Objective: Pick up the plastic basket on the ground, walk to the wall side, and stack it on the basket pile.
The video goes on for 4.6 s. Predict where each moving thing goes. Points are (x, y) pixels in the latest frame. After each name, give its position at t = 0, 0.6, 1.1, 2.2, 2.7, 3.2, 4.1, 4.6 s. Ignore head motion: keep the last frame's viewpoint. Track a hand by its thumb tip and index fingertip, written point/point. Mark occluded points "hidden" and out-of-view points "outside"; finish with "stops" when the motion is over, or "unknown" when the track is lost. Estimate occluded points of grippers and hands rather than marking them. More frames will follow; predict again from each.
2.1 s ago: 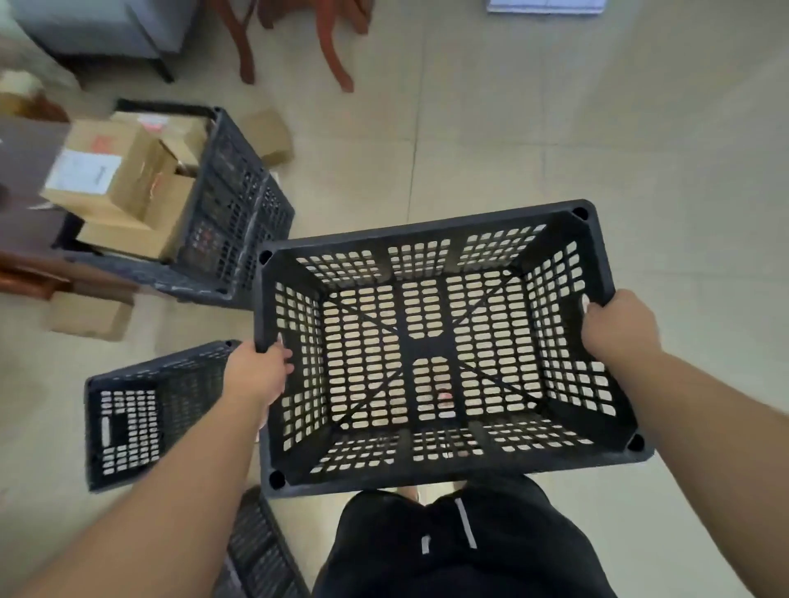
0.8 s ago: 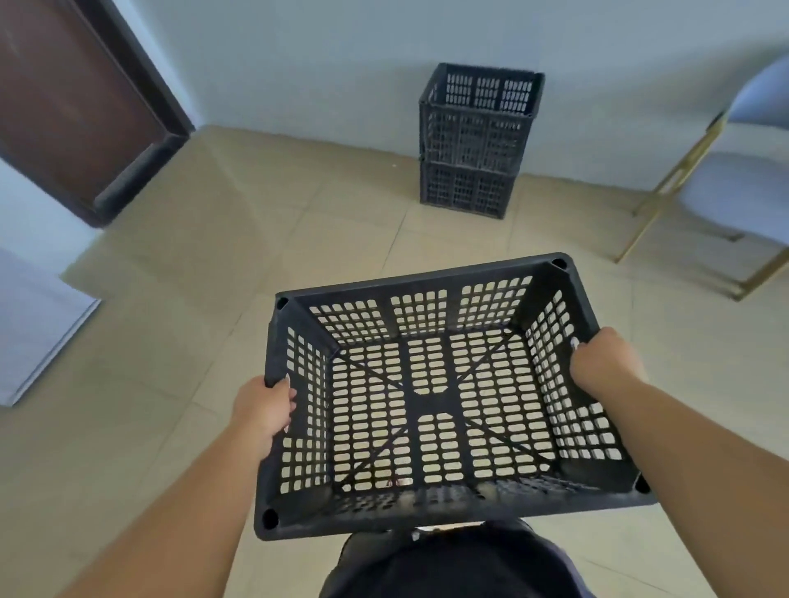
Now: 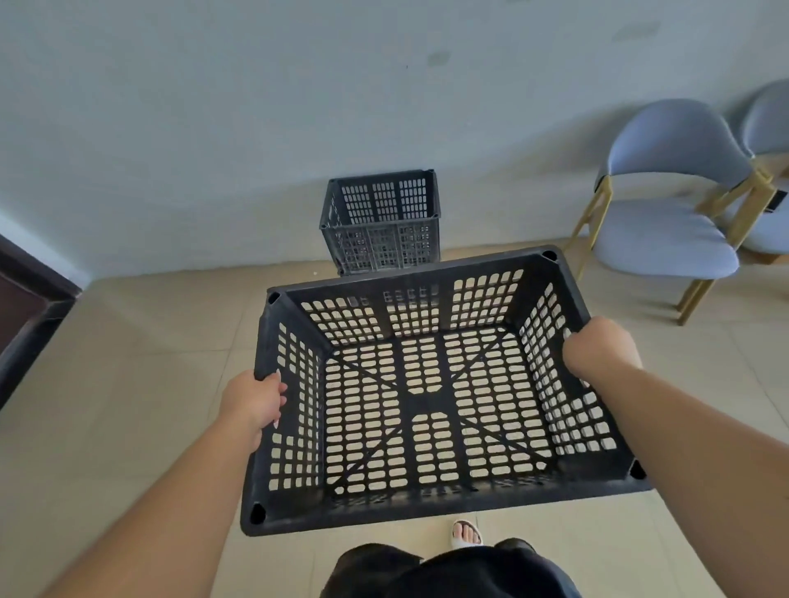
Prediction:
black plastic basket: (429, 395) (376, 234) (370, 166) (364, 137) (371, 137) (369, 142) (367, 137) (364, 136)
left hand: (274, 371)/(279, 380) (271, 223)/(277, 230) (286, 158)/(290, 167) (302, 137)/(304, 145) (310, 136)/(312, 144) (307, 143)/(310, 156) (307, 137)/(306, 143) (304, 135)/(304, 143)
right hand: (578, 341)/(581, 344) (482, 190)/(490, 197) (458, 139)/(464, 145) (426, 112)/(433, 117) (429, 115)/(437, 121) (427, 119)/(436, 123) (426, 117)/(433, 121) (424, 116)/(429, 119)

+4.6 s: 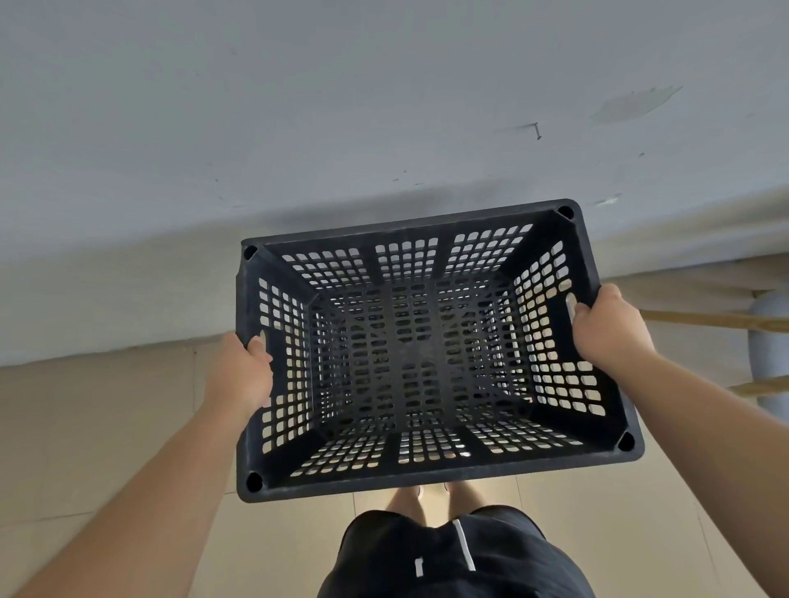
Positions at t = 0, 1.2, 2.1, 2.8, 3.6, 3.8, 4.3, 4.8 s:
black plastic basket: (423, 354) (428, 357) (433, 367) (433, 367) hidden hidden hidden hidden
left hand: (253, 336)/(255, 347) (261, 341)/(264, 352) (412, 360)/(392, 304) outside/(750, 562) outside unknown
right hand: (583, 300)/(594, 308) (580, 298)/(598, 302) (605, 366)/(634, 306) outside unknown

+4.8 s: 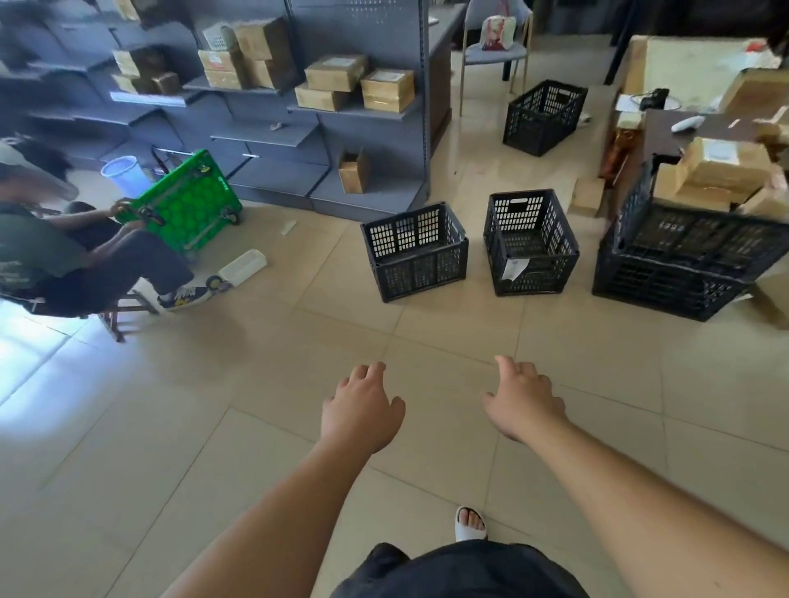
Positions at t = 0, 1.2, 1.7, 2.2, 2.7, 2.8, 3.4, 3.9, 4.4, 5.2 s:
black plastic basket: (415, 252) (415, 252) (415, 252) (415, 252) (415, 252) (415, 252) (413, 251) (415, 252) (415, 210) (403, 164)
left hand: (396, 393)/(381, 360) (398, 152)/(391, 152) (394, 141)/(386, 144) (382, 157)/(376, 164) (391, 199)/(383, 203) (392, 207)/(384, 212) (374, 237)/(365, 242) (371, 240)/(369, 247) (358, 192)/(360, 198) (345, 155)/(350, 160)
right hand: (488, 386)/(500, 355) (453, 159)/(460, 154) (438, 130)/(444, 128) (426, 147)/(433, 146) (436, 182)/(442, 182) (439, 190)/(445, 189) (449, 218)/(456, 217) (453, 213)/(456, 215) (458, 158)/(463, 162) (439, 92)/(444, 96)

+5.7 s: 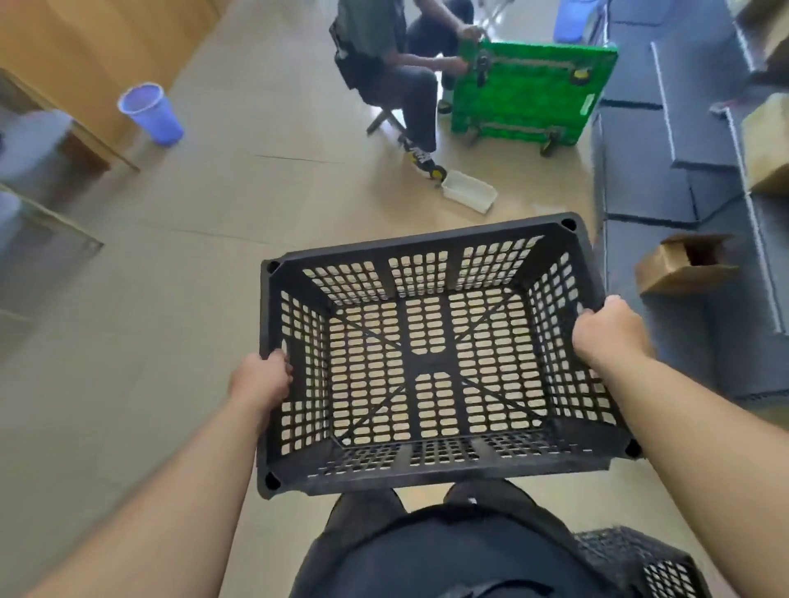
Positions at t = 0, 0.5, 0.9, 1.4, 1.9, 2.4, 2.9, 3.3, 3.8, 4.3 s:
black plastic basket: (432, 359) (178, 433) (17, 474) outside outside outside outside outside outside outside
left hand: (277, 351)/(289, 367) outside outside outside outside outside outside outside outside outside
right hand: (594, 308)/(600, 314) (276, 300)/(295, 296) (88, 308)/(106, 300) outside outside outside outside outside outside outside

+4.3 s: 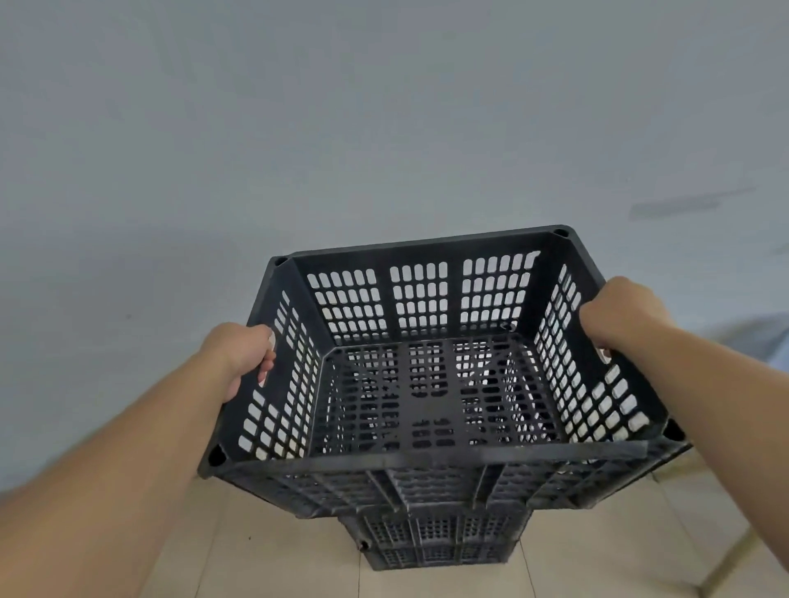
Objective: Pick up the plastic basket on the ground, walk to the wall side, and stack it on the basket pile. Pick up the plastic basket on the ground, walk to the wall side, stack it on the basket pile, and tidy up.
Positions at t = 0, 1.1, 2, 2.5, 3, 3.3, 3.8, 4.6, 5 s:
black plastic basket: (429, 382) (416, 330) (424, 334) (424, 338) (425, 339) (426, 341) (401, 328) (401, 328) hidden
left hand: (261, 337)/(268, 356) (285, 281)/(291, 306) (291, 287)/(295, 312) (288, 293)/(284, 309) (288, 293)/(293, 316) (310, 294)/(280, 276) (508, 287)/(496, 266) unknown
right hand: (608, 323)/(604, 324) (555, 280)/(552, 288) (556, 280)/(555, 287) (562, 293)/(568, 274) (563, 282)/(566, 271) (558, 286)/(566, 264) (606, 292)/(635, 279) unknown

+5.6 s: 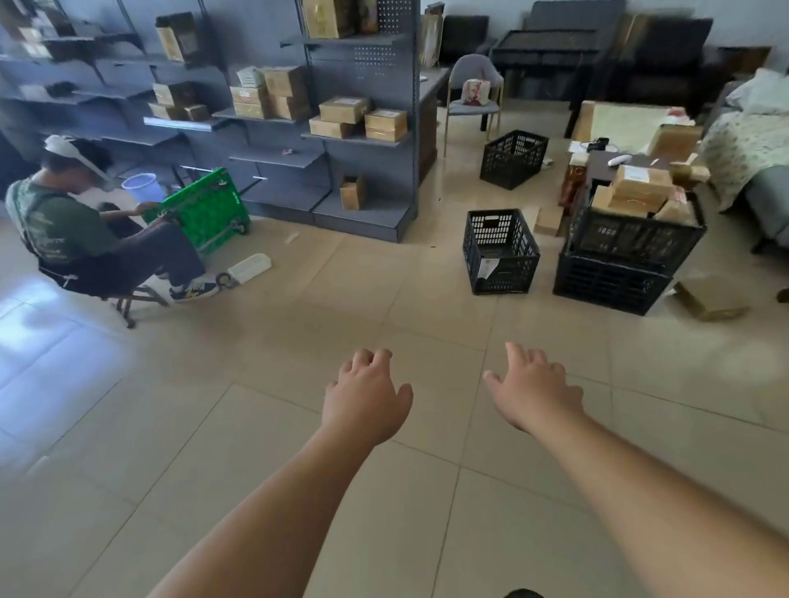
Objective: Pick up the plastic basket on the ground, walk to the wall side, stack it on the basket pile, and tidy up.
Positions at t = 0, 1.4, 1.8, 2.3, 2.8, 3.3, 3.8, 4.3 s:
left hand: (408, 380)/(388, 351) (412, 149)/(405, 148) (436, 129)/(430, 128) (452, 113)/(447, 115) (480, 117)/(480, 120) (493, 138)/(496, 142) (489, 172)/(490, 176) (491, 200)/(491, 203)
right hand: (491, 365)/(512, 344) (461, 152)/(473, 152) (480, 133)/(493, 133) (494, 122)/(506, 125) (506, 135)/(517, 142) (520, 158)/(527, 168) (506, 194)/(508, 204) (506, 231)/(507, 239)

